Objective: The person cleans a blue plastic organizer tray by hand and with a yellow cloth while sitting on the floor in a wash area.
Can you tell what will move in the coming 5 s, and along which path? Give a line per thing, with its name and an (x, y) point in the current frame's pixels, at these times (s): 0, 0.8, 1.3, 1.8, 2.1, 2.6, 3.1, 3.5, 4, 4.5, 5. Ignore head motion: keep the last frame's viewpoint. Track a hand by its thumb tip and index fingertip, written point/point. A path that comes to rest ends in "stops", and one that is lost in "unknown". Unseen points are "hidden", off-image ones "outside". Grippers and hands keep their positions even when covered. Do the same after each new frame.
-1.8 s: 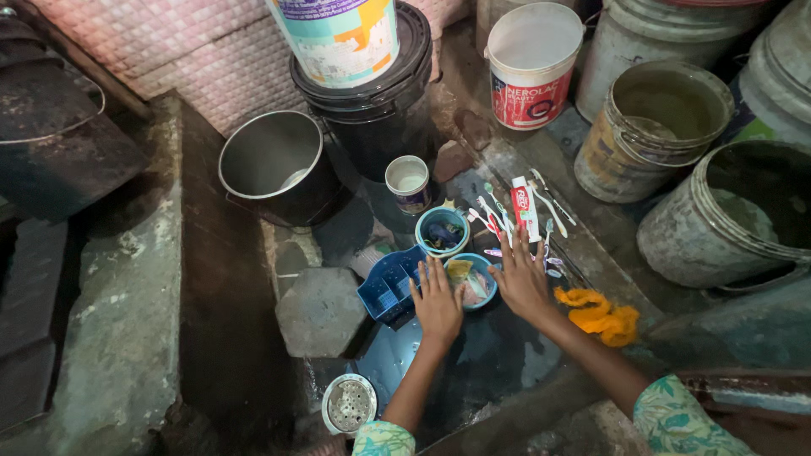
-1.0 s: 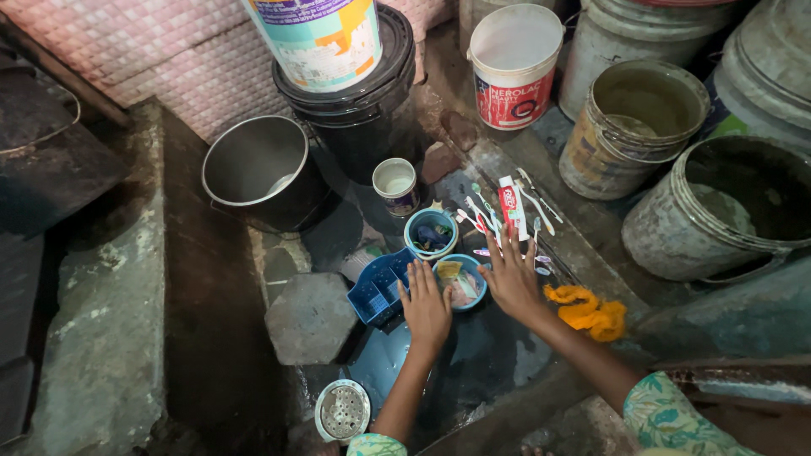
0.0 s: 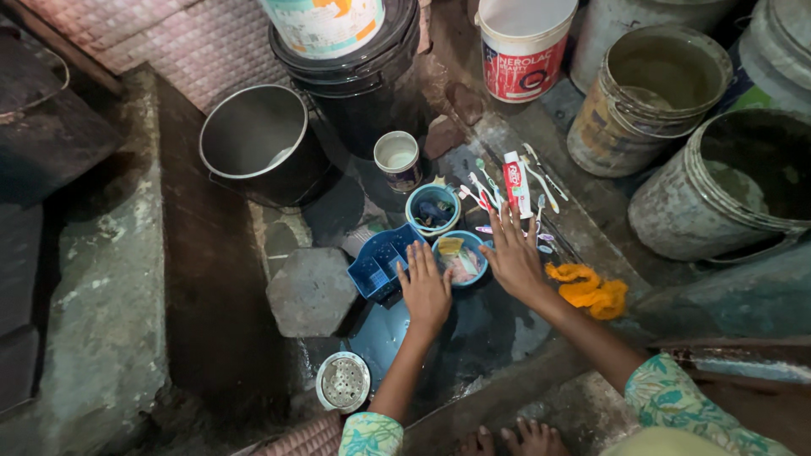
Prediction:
small white and purple tub: (398, 160) (398, 160) (398, 160) (398, 160) (398, 160) (398, 160) (398, 160) (398, 160) (388, 157) (387, 157) (405, 144)
left hand: (449, 269)/(423, 244) (446, 275)/(422, 252) (440, 277)/(418, 255) (438, 278)/(415, 257) (437, 279)/(413, 255) (434, 277)/(407, 251) (433, 278)/(405, 252) (420, 268)/(400, 251) (411, 275)/(390, 260) (401, 279)/(380, 264) (404, 286)/(379, 265)
right hand: (481, 247)/(494, 210) (475, 252)/(486, 215) (470, 261)/(480, 227) (468, 259)/(478, 226) (467, 258)/(476, 225) (461, 255)/(469, 220) (457, 256)/(463, 222) (440, 220)/(439, 200) (398, 173)/(387, 160) (393, 170)/(392, 169) (412, 155)/(414, 156)

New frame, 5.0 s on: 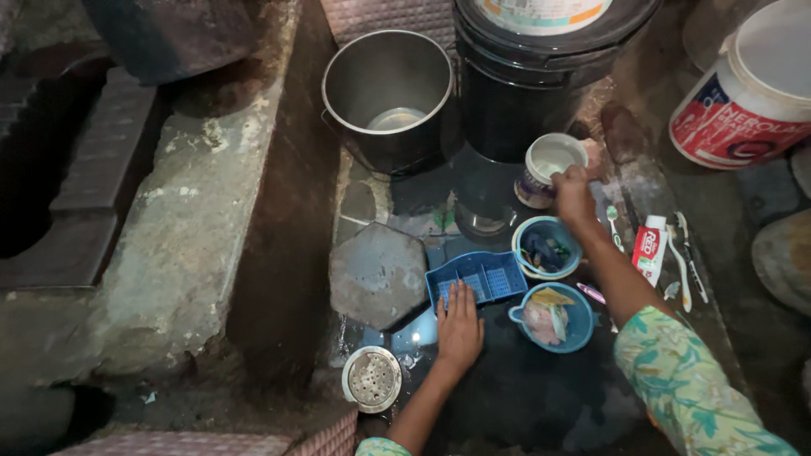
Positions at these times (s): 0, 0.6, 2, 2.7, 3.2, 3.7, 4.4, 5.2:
blue plastic organizer tray: (476, 280) (476, 280) (476, 280) (476, 280) (476, 280) (471, 290) (497, 307) (513, 317)
small white and purple tub: (553, 168) (662, 264) (589, 385) stops
blue mug with soap and packets: (555, 318) (555, 318) (522, 342) (453, 392) stops
left hand: (483, 320)/(467, 286) (495, 314)/(476, 283) (504, 367)/(509, 354) (502, 313)/(486, 295) (492, 345)/(491, 302) (491, 318)/(491, 308) (494, 323)/(496, 325) (512, 330)/(513, 325)
right hand: (555, 184)/(556, 185) (671, 297)/(667, 287) outside outside (563, 351)/(560, 347) (583, 372)/(586, 366) (562, 400)/(556, 374) (585, 332)/(580, 329)

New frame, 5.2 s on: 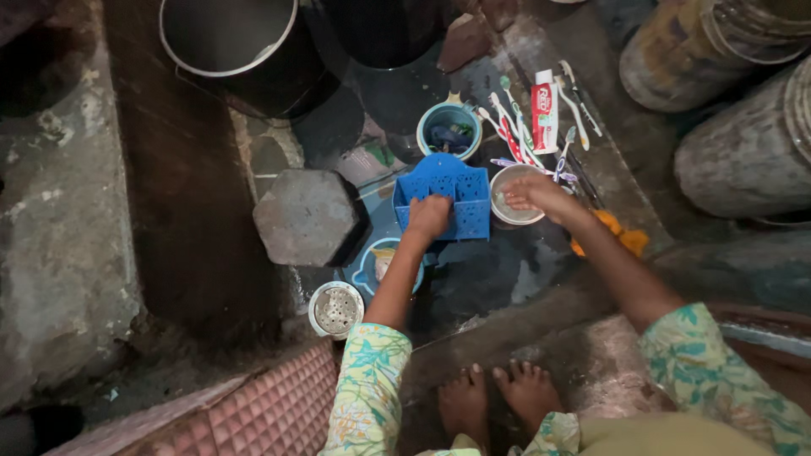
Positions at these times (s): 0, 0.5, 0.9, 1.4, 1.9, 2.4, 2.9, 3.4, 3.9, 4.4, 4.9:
blue plastic organizer tray: (442, 200) (444, 207) (424, 211) (372, 181) (423, 176) (512, 200) (520, 217) (510, 213) (495, 206) (481, 231) (487, 228)
small white and purple tub: (517, 196) (517, 196) (517, 196) (481, 197) (433, 207) (399, 214) stops
left hand: (449, 213)/(449, 209) (455, 215)/(451, 207) (431, 216)/(430, 211) (365, 172)/(354, 177) (412, 177)/(396, 176) (520, 217)/(520, 214) (492, 213)/(478, 188) (481, 223)/(455, 205) (483, 229)/(445, 206) (468, 236)/(454, 226) (468, 245)/(454, 238)
right hand: (510, 190)/(506, 190) (478, 181)/(471, 195) (538, 175)/(552, 152) (499, 203)/(495, 186) (441, 210)/(435, 207) (578, 200)/(557, 193) (548, 229)/(546, 214) (550, 223)/(538, 210) (573, 201)/(573, 194) (434, 189)/(425, 196) (373, 205)/(384, 212)

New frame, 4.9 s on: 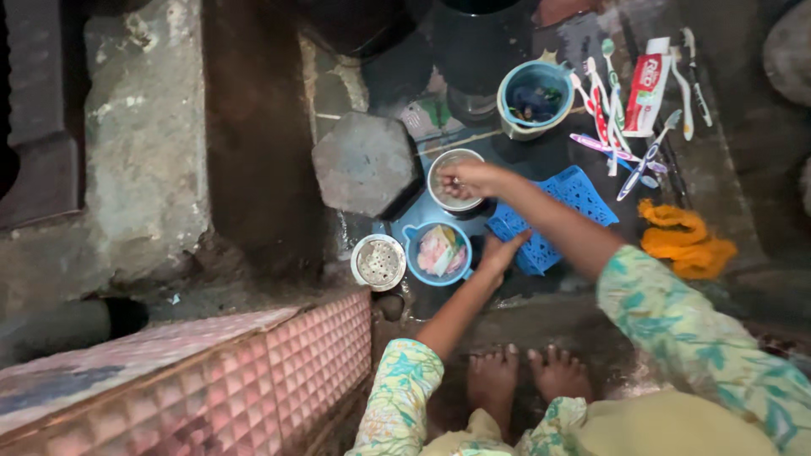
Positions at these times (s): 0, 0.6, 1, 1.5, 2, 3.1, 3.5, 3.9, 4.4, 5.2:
blue plastic organizer tray: (553, 219) (557, 225) (544, 250) (546, 226) (551, 222) (551, 222) (554, 220) (557, 220) (549, 207) (547, 225)
blue mug with soap and packets: (438, 252) (437, 252) (487, 219) (652, 116) (659, 112) (559, 105) (553, 87) stops
blue and cream container with dark scrubbers: (535, 98) (535, 98) (535, 98) (535, 98) (541, 105) (456, 118) (463, 117) stops
left hand: (529, 234)/(513, 223) (528, 245)/(518, 237) (519, 242)/(510, 230) (521, 227)/(500, 213) (548, 137)/(543, 129) (487, 144)/(485, 146) (531, 195)/(522, 185) (530, 245)/(525, 203) (522, 217)/(523, 196) (533, 231)/(521, 215)
right hand: (436, 174)/(447, 183) (456, 236)/(447, 223) (518, 206)/(508, 198) (687, 133)/(677, 121) (687, 129)/(677, 129) (582, 118)/(580, 119) (579, 129)/(577, 126) (595, 195)/(604, 177) (489, 161)/(482, 166) (502, 196)/(507, 210)

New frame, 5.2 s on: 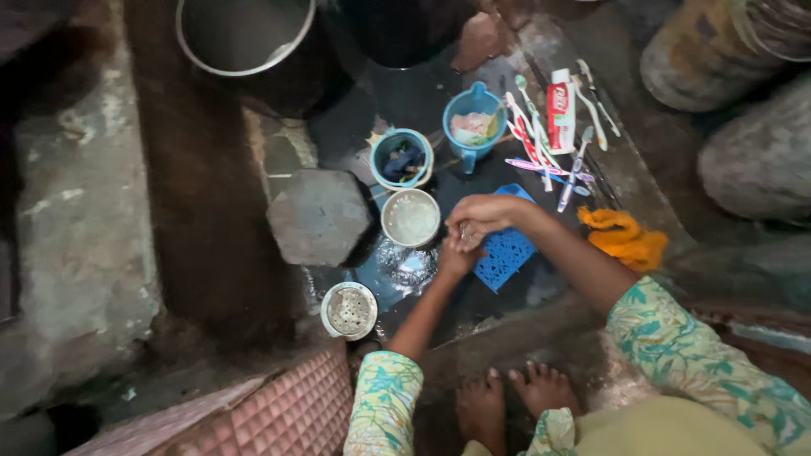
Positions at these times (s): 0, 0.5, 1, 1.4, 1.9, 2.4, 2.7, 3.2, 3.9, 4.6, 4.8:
blue plastic organizer tray: (499, 241) (512, 222) (504, 216) (506, 209) (514, 213) (515, 213) (519, 214) (520, 212) (507, 213) stops
orange-yellow scrubbing cloth: (623, 238) (623, 238) (624, 231) (613, 216) (518, 215) (520, 212) (516, 199) (537, 238) (562, 216) (566, 204) (576, 221)
left hand: (485, 250)/(472, 236) (482, 233)/(481, 226) (482, 226)/(473, 219) (505, 257)/(461, 210) (499, 261)/(469, 205) (497, 261)/(469, 204) (499, 262)/(472, 206) (495, 257)/(477, 204) (488, 235)/(494, 203) (492, 241)/(498, 200) (495, 243)/(498, 202)
right hand: (448, 223)/(455, 236) (573, 201)/(572, 198) (600, 253)/(603, 226) (593, 210)/(600, 203) (521, 242)/(515, 228) (520, 243)/(513, 217) (513, 220)/(506, 206) (542, 255)/(535, 238) (553, 236)/(541, 222) (554, 228)/(539, 215) (565, 252)/(550, 231)

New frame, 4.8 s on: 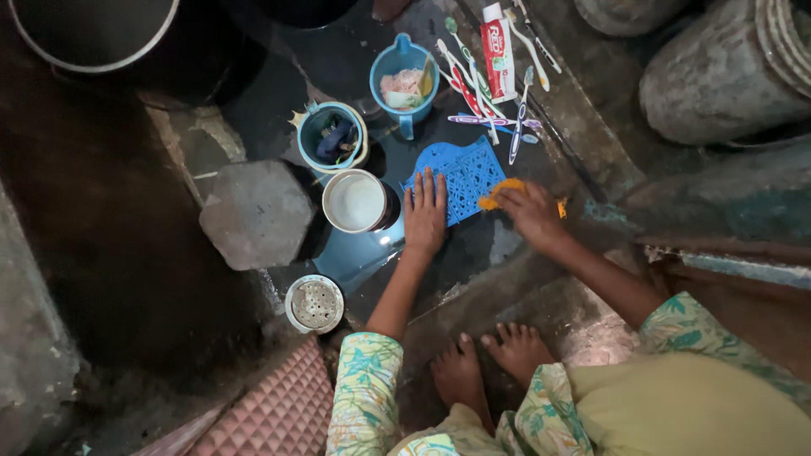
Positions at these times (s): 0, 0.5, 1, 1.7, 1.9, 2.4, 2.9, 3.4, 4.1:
blue plastic organizer tray: (457, 180) (457, 183) (483, 176) (451, 172) (459, 168) (481, 170) (478, 176) (483, 174) (474, 175)
orange-yellow scrubbing cloth: (509, 194) (507, 171) (560, 158) (509, 204) (523, 184) (487, 193) (490, 195) (501, 181) (494, 167)
left hand: (445, 219)/(439, 177) (442, 226)/(435, 174) (460, 204)/(450, 175) (452, 205)/(405, 167) (447, 210)/(413, 158) (451, 196)/(438, 163) (457, 211)/(445, 166) (462, 206)/(439, 174) (460, 215)/(431, 180)
right hand: (515, 216)/(497, 197) (501, 161)/(495, 147) (558, 138)/(560, 114) (504, 183)/(503, 178) (520, 164)/(525, 149) (470, 208)/(468, 179) (462, 209)/(472, 182) (479, 183)/(474, 166) (483, 180)/(478, 163)

